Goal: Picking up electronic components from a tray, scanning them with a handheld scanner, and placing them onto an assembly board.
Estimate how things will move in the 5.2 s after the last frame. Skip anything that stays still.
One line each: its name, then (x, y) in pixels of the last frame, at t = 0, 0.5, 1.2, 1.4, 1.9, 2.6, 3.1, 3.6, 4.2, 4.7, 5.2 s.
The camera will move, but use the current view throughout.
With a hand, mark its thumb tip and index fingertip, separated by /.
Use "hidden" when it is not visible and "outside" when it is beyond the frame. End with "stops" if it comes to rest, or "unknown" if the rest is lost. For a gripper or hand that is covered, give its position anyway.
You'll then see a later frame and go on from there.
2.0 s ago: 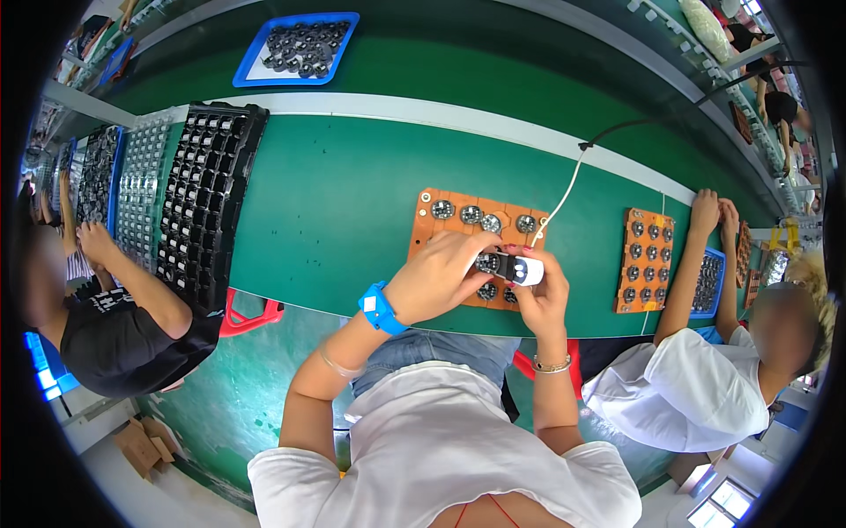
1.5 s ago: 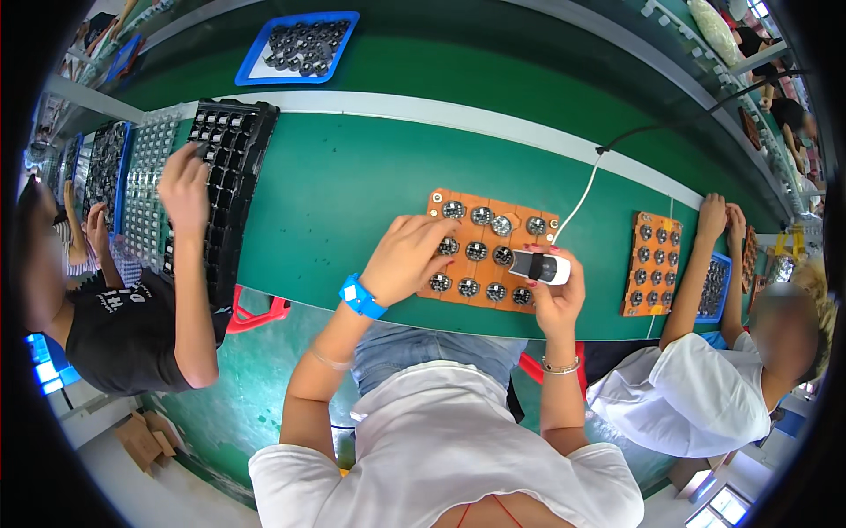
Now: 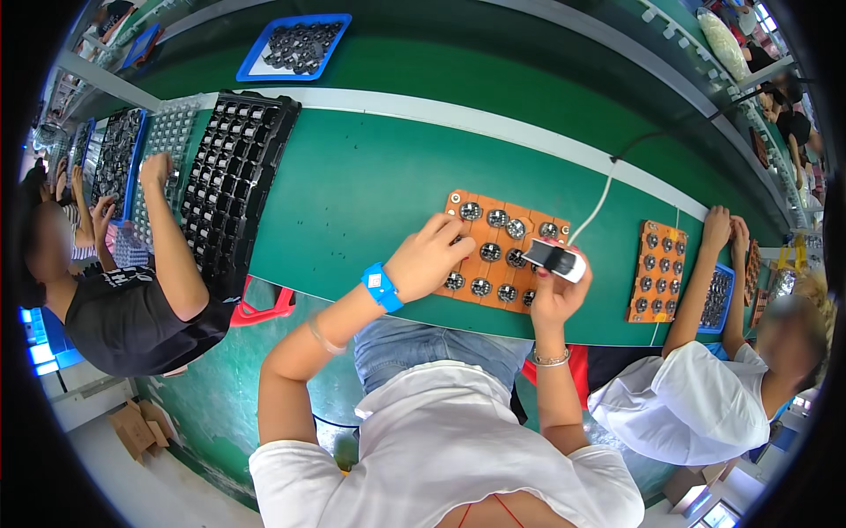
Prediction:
white corded scanner with black band: (556, 260) (564, 278) (531, 288) (564, 286) (524, 304) (514, 296) (516, 289) (502, 281) (508, 276) (511, 293) (555, 289)
round black circuit component: hidden (467, 247) (501, 273) (464, 248) (464, 239) stops
round black circuit component: (453, 281) (453, 281) (453, 281) (453, 281) (456, 280) (454, 281) (459, 275) (460, 274) (461, 266) (479, 283) hidden
left hand: (451, 257)/(463, 249) (457, 255)/(462, 249) (498, 289)/(505, 261) (468, 266)/(468, 243) (453, 296)/(455, 282) (443, 289)/(450, 285) (453, 285)/(451, 281) (455, 284)/(453, 281) (455, 277)/(454, 272) (481, 299)/(485, 269) (486, 288)/(487, 277)
right hand: (535, 269)/(566, 246) (548, 284)/(580, 271) (513, 293)/(541, 269) (538, 295)/(574, 272) (504, 310)/(529, 288) (501, 300)/(519, 280) (503, 286)/(524, 277) (485, 279)/(512, 268) (493, 276)/(518, 261) (492, 296)/(517, 271) (538, 296)/(568, 273)

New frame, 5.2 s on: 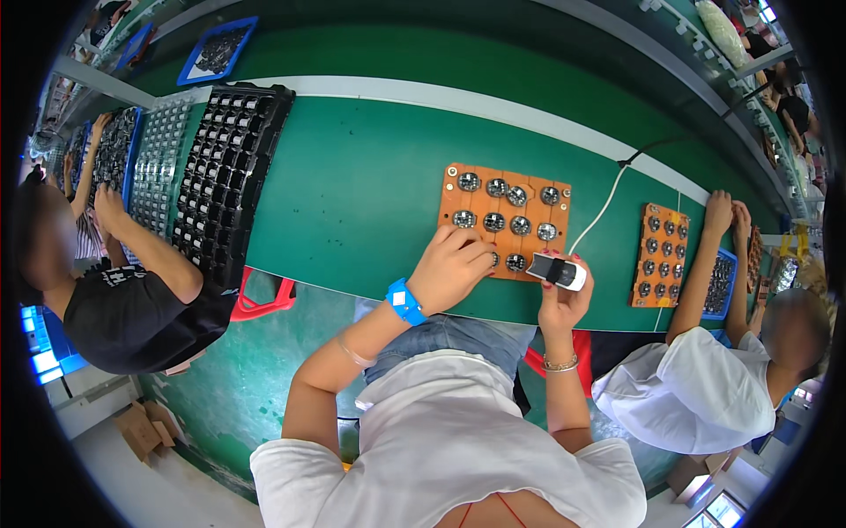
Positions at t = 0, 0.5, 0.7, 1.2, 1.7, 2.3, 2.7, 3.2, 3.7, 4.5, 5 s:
white corded scanner with black band: (558, 272) (546, 278) (562, 275) (560, 274) (596, 276) (581, 273) (580, 263) (576, 278) (595, 275) (664, 297) (661, 280)
orange assembly board: (505, 223) (505, 223) (505, 223) (505, 223) (505, 223) (505, 223) (505, 223) (505, 223) (505, 223) (514, 129) (509, 68)
round black circuit component: (493, 222) (493, 222) (493, 222) (493, 222) (493, 222) (493, 222) (493, 222) (493, 222) (493, 222) (488, 128) (501, 61)
round black circuit component: (464, 219) (464, 219) (464, 219) (464, 219) (464, 219) (464, 219) (464, 219) (464, 219) (464, 219) (458, 127) (478, 55)
round black circuit component: (490, 259) (518, 268) (513, 266) hidden hidden (484, 251) (484, 251) (484, 251) (484, 251) (485, 160) (499, 82)
round black circuit component: (516, 263) (525, 265) (528, 266) (535, 267) hidden hidden hidden hidden hidden (507, 164) (525, 86)
round black circuit component: (543, 270) (543, 270) (543, 270) (543, 270) (543, 270) (544, 268) (551, 265) (559, 273) (553, 223) (542, 163) (551, 96)
left hand: (488, 272)/(489, 260) (520, 283)/(523, 262) (507, 276)/(516, 256) (527, 279)/(532, 264) (522, 271)/(534, 255) (530, 277)/(537, 271) (532, 272)/(544, 257) (554, 284)/(560, 262) (543, 284)/(555, 257) (504, 181)/(501, 117) (612, 177)/(635, 164)
right hand: (541, 279)/(571, 255) (529, 281)/(553, 255) (546, 282)/(573, 257) (548, 283)/(568, 258) (578, 286)/(602, 260) (569, 279)/(589, 253) (572, 270)/(593, 245) (564, 286)/(587, 254) (590, 284)/(610, 258) (671, 302)/(676, 292) (664, 283)/(670, 275)

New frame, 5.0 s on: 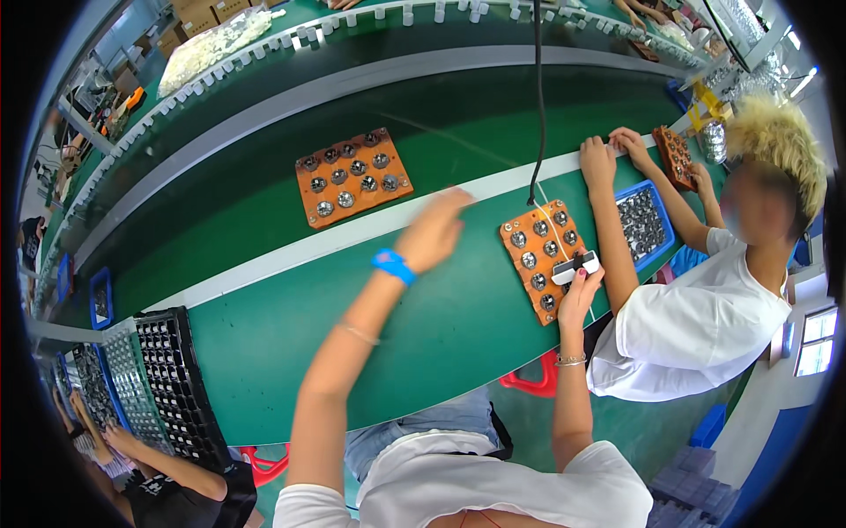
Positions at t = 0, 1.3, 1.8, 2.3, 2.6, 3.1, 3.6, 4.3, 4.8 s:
white corded scanner with black band: (575, 268) (418, 308) (423, 295) (432, 303) (446, 306) (427, 314) (430, 319) (424, 327) (445, 320)
orange assembly board with yellow tape: (545, 259) (385, 356) (394, 353) stops
round black circuit component: hidden (323, 326) (334, 314) (305, 329) (312, 330) (323, 331) (352, 334) (406, 335) (403, 323)
round black circuit component: hidden (380, 318) (386, 315) (386, 315) (386, 315) (386, 315) (386, 315) (386, 315) (415, 336)
left hand: (452, 225)/(465, 198) (330, 333)/(328, 320) (334, 329)/(339, 317) (310, 338)/(311, 330) (312, 336)/(312, 332) (316, 341)/(313, 325) (320, 336)/(320, 329) (391, 364)/(385, 359) (420, 342)/(407, 315)
right hand: (578, 270)/(584, 254) (423, 312)/(420, 285) (423, 300)/(423, 277) (432, 310)/(432, 284) (452, 313)/(451, 284) (434, 321)/(432, 289) (437, 326)/(432, 297) (425, 343)/(421, 311) (449, 328)/(447, 304)

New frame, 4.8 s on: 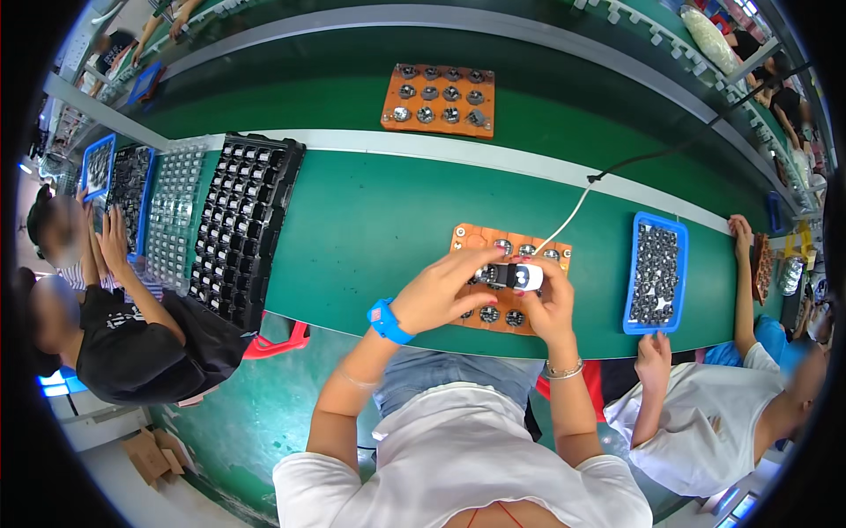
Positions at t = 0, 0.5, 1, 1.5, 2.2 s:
white corded scanner with black band: (517, 276) (560, 260) (555, 264) (594, 263) (613, 268)
round black circuit component: (475, 260) (475, 251) (475, 243) stops
round black circuit component: (485, 275) (509, 247) hidden hidden hidden
left hand: (487, 282)/(492, 249) (499, 256)/(510, 229) (533, 269)/(551, 234) (537, 260)/(555, 233) (546, 261)/(568, 230)
right hand: (517, 286)/(527, 262) (560, 271)/(572, 250) (552, 272)/(560, 252) (590, 273)/(601, 252) (613, 277)/(623, 258)

